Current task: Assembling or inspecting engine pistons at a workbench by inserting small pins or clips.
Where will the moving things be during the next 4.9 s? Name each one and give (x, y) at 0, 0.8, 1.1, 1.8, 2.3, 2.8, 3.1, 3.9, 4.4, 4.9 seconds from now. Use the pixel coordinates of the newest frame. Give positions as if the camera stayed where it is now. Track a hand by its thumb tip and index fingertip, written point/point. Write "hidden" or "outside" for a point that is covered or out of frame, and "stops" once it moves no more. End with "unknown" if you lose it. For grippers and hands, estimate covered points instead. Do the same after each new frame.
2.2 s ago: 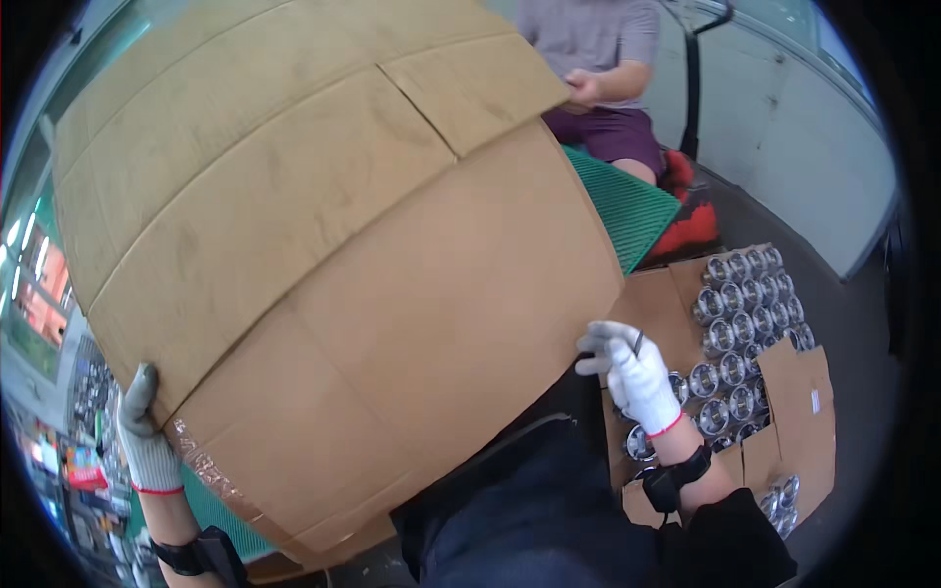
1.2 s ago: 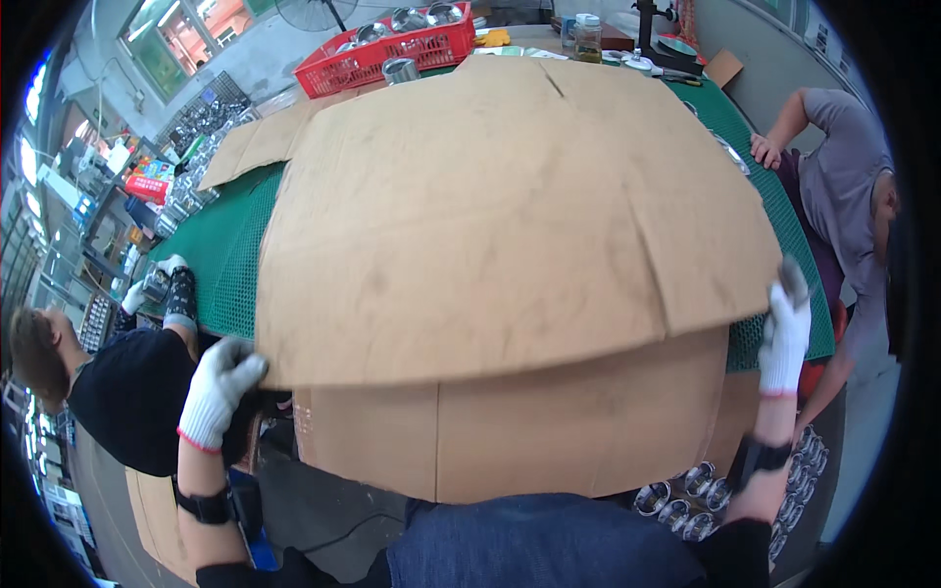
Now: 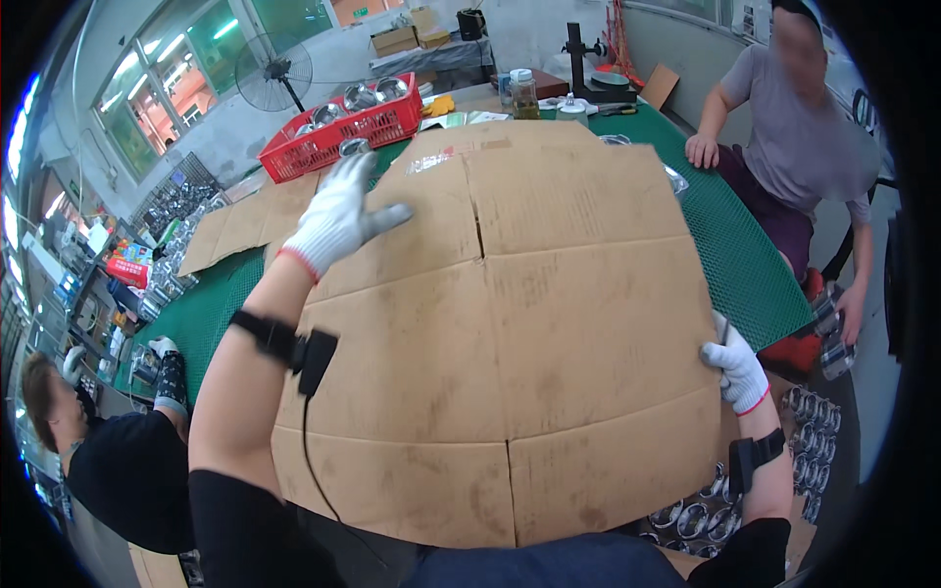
stained tan cardboard sheet: (493, 331) (305, 418) (333, 512) (341, 551) (360, 581) outside (445, 492) (355, 559) (329, 510) (320, 490)
brown cardboard sheet with tape and red print: (449, 498) (349, 536) (392, 572) (519, 479) (529, 461) (460, 456) (452, 467) outside outside (285, 574)
thin metal scraper tool: hidden hidden (574, 515) (472, 544) (482, 553) (448, 529) (441, 530) (568, 389) (579, 386) (600, 397)
left hand: (404, 218)/(372, 159) (180, 548)/(144, 452) outside/(245, 561) outside/(304, 570) outside outside outside outside/(306, 587) (249, 501)/(240, 490) (257, 452)/(247, 439)
right hand: (711, 350)/(693, 308) (570, 512)/(522, 486) (554, 500)/(520, 506) outside/(429, 585) outside (453, 580)/(445, 577) (445, 580)/(445, 576) (553, 348)/(529, 337) (568, 346)/(549, 333) (591, 339)/(578, 326)

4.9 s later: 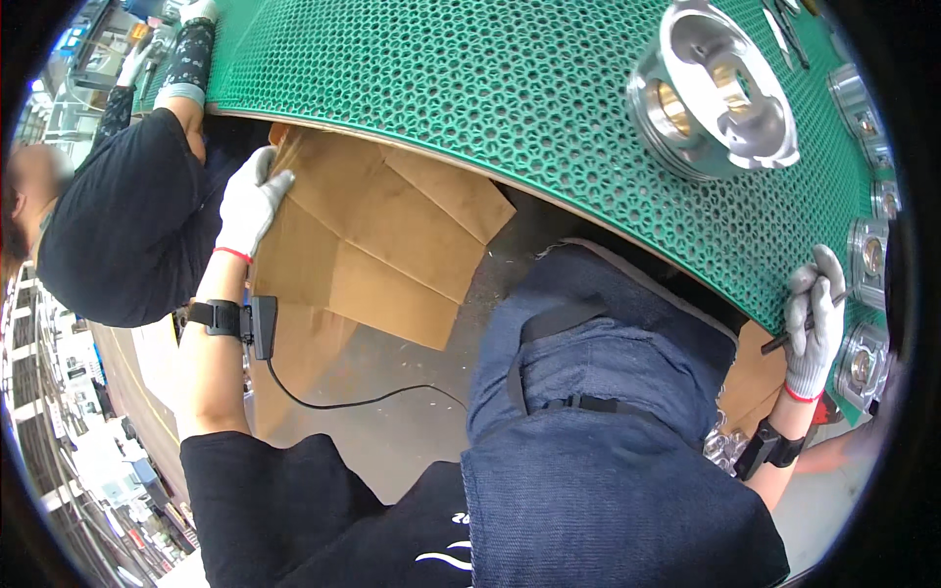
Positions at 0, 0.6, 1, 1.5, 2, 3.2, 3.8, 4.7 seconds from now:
stained tan cardboard sheet: (375, 235) (367, 202) (368, 208) (414, 236) (428, 237) hidden (410, 279) (355, 194)
brown cardboard sheet with tape and red print: (294, 353) (285, 215) stops
thin metal scraper tool: (787, 335) (788, 349) (788, 351) (791, 347) hidden (614, 281) (644, 254) (597, 210)
left hand: (295, 170)/(284, 148) (336, 120)/(321, 94) (332, 215)/(310, 188) (395, 264)/(371, 239) (426, 242)/(405, 220) (440, 231)/(431, 218) (414, 265)/(408, 247) (335, 178)/(320, 177)
right hand: (824, 281)/(816, 248) (828, 281)/(825, 253) (833, 281)/(830, 255) (834, 280)/(831, 251) (643, 298)/(628, 265) (588, 274)/(589, 251) (617, 260)/(627, 257) (578, 216)/(579, 196)

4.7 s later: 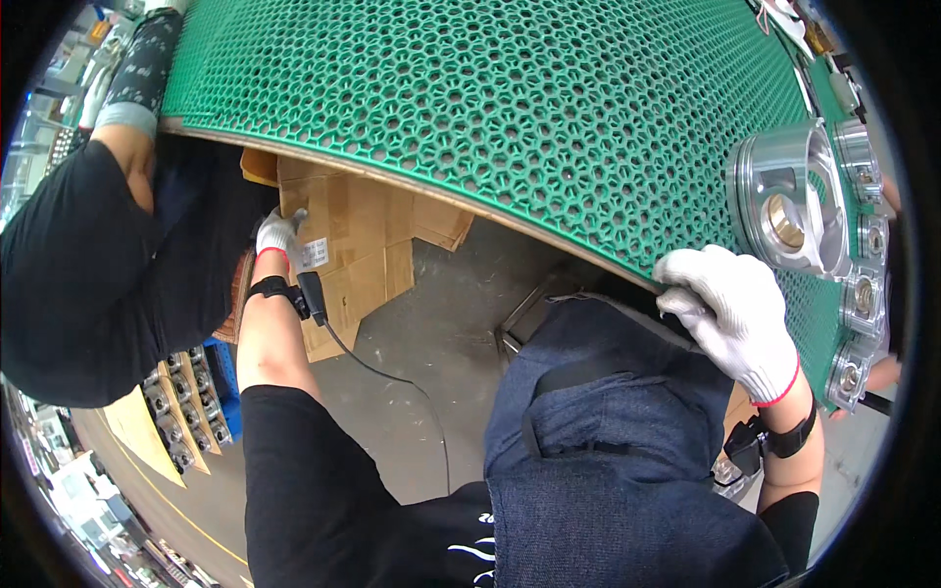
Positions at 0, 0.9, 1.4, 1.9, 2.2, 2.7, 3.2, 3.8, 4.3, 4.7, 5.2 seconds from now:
stained tan cardboard sheet: (353, 243) hidden hidden (402, 213) stops
brown cardboard sheet with tape and red print: (326, 335) (326, 335) (326, 335) (363, 279) (355, 275) (328, 419) (474, 486) (494, 394) (452, 468) (438, 271) (406, 242)
thin metal scraper tool: (684, 298) (683, 306) (679, 308) (678, 313) (683, 309) (668, 293) (600, 402) (533, 437) (671, 408) (749, 378) (655, 344)
right hand: (661, 301)/(667, 282) (659, 309)/(667, 291) (657, 306)/(663, 285) (655, 316)/(660, 297) (665, 304)/(668, 282) (656, 291)/(656, 270) (601, 393)/(545, 372) (541, 463)/(510, 439) (732, 388)/(722, 370) (745, 357)/(737, 325) (657, 321)/(624, 261)

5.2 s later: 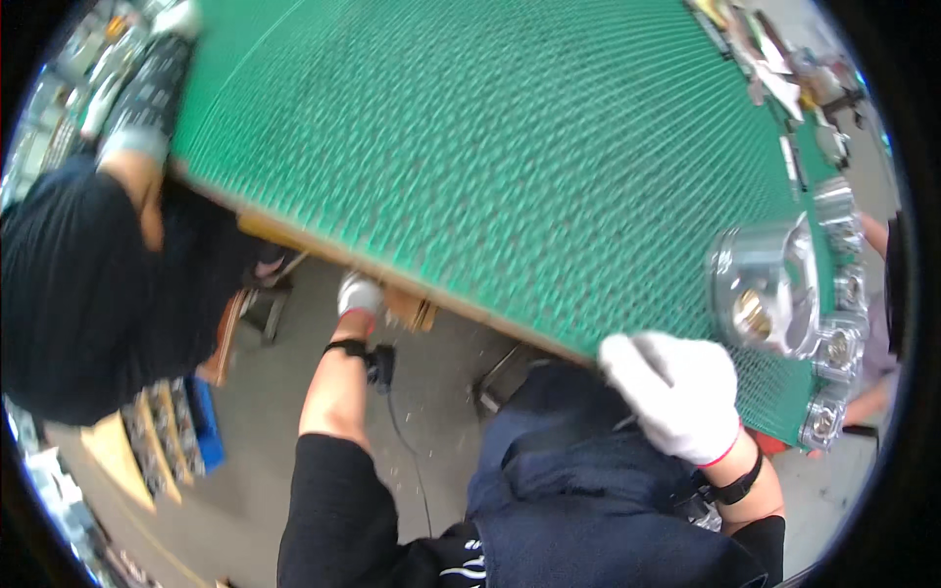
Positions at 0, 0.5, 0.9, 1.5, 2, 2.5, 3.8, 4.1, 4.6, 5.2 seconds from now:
stained tan cardboard sheet: (419, 312) (418, 308) (417, 306) (415, 302) (448, 303) (448, 320) hidden hidden hidden hidden
brown cardboard sheet with tape and red print: (400, 306) (396, 304) (393, 303) (388, 301) (418, 302) (437, 334) hidden hidden hidden hidden
thin metal scraper tool: (629, 420) (708, 357) (704, 365) (667, 368) (631, 370) (625, 383) (664, 449) (696, 446) (735, 440) (769, 432)
silver engine piston: (765, 287) (765, 287) (765, 287) (765, 287) (765, 287) (765, 287) (765, 287) (765, 287) (790, 421) (790, 391)
left hand: (373, 278)/(358, 262) (353, 218)/(349, 209) (330, 230)/(329, 222) (360, 264)/(363, 254) (392, 217)/(397, 191) (437, 272)/(424, 259) (413, 371)/(411, 352) (644, 288)/(658, 214) (785, 410)/(816, 384) (802, 349)/(807, 326)
right hand: (633, 399)/(607, 350) (621, 397)/(591, 361) (614, 407)/(591, 383) (634, 358)/(614, 330) (617, 351)/(610, 320) (611, 356)/(608, 324) (632, 446)/(625, 408) (724, 471)/(712, 464) (778, 443)/(774, 434) (771, 434)/(776, 428)

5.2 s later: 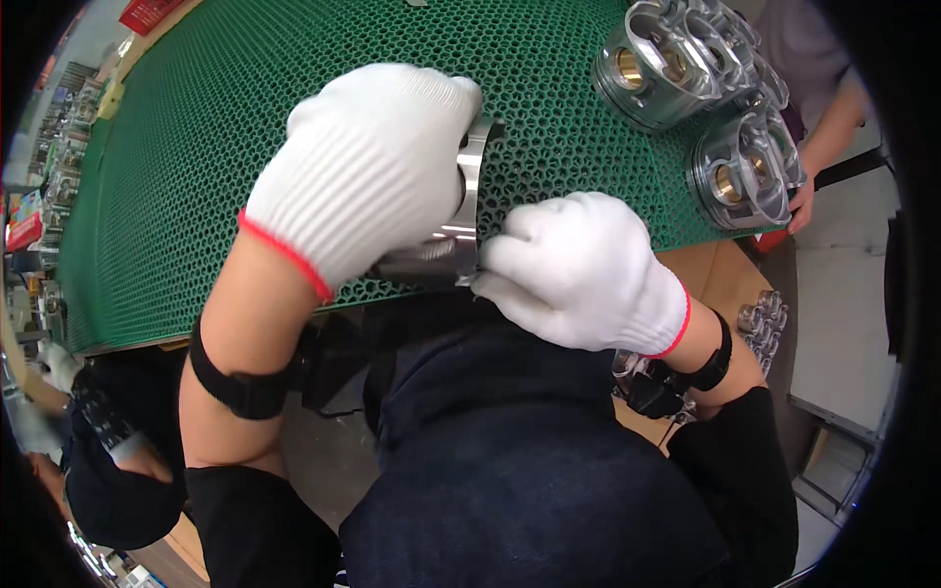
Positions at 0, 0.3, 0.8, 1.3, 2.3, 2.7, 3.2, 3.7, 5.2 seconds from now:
thin metal scraper tool: (478, 279) (502, 280) hidden hidden hidden hidden (610, 122) hidden hidden
silver engine piston: (438, 213) (433, 201) (314, 175) (430, 221) (145, 174) (125, 208) (105, 224) (105, 224) hidden
silver engine piston: (738, 175) (738, 175) (738, 175) (738, 175) (738, 175) (738, 183) (432, 164) (331, 244) (321, 200)
left hand: (438, 146)/(444, 110) (425, 119)/(438, 90) (359, 268)/(228, 189) (426, 193)/(431, 119) (115, 177)/(118, 163) (120, 248)/(99, 244) (293, 279)/(259, 221) (326, 251)/(261, 200) (327, 213)/(249, 157)
right hand: (481, 281)/(509, 263) (536, 284)/(573, 265) (559, 288)/(534, 314) (569, 252)/(550, 258) (761, 246)/(780, 216) (744, 232)/(759, 214) (519, 177)/(529, 171) (402, 337)/(363, 251) (627, 268)/(597, 249)

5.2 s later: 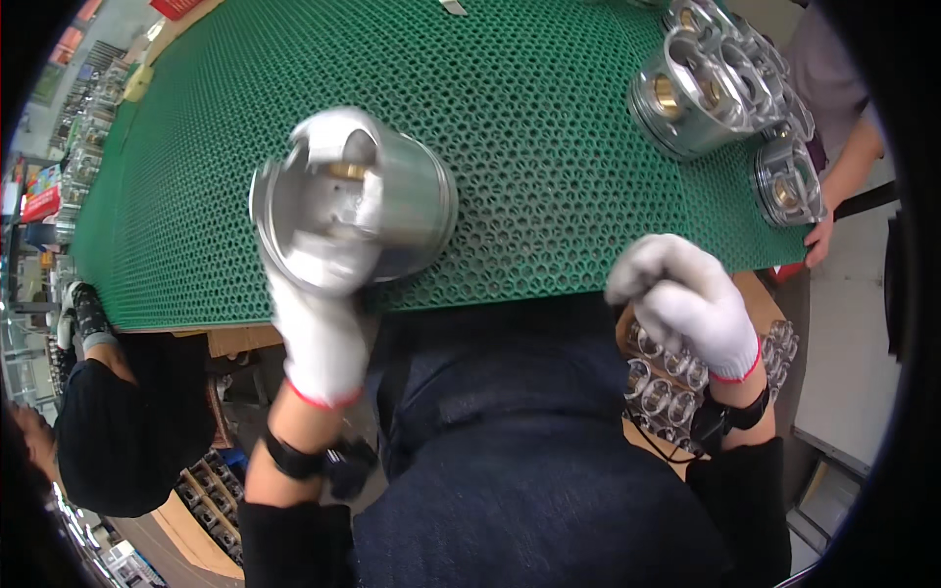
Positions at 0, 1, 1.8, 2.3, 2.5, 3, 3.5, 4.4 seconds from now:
thin metal scraper tool: hidden (570, 230) (693, 480) (712, 586) outside (781, 191) (795, 237) (653, 231)
silver engine piston: (353, 203) (540, 228) (484, 181) (355, 194) (360, 190) (340, 184) (145, 207) (138, 202)
silver engine piston: (787, 184) (787, 184) (787, 184) (787, 184) (787, 184) (785, 187) (764, 225) (335, 255)
left hand: (361, 219)/(281, 152) (520, 207)/(544, 140) (484, 103)/(505, 58) (368, 307)/(316, 208) (407, 378)/(352, 241) (334, 267)/(318, 204) (195, 243)/(164, 199) (344, 324)/(311, 273)
right hand: (655, 299)/(629, 278) (577, 255)/(565, 251) (779, 361)/(764, 351) unknown

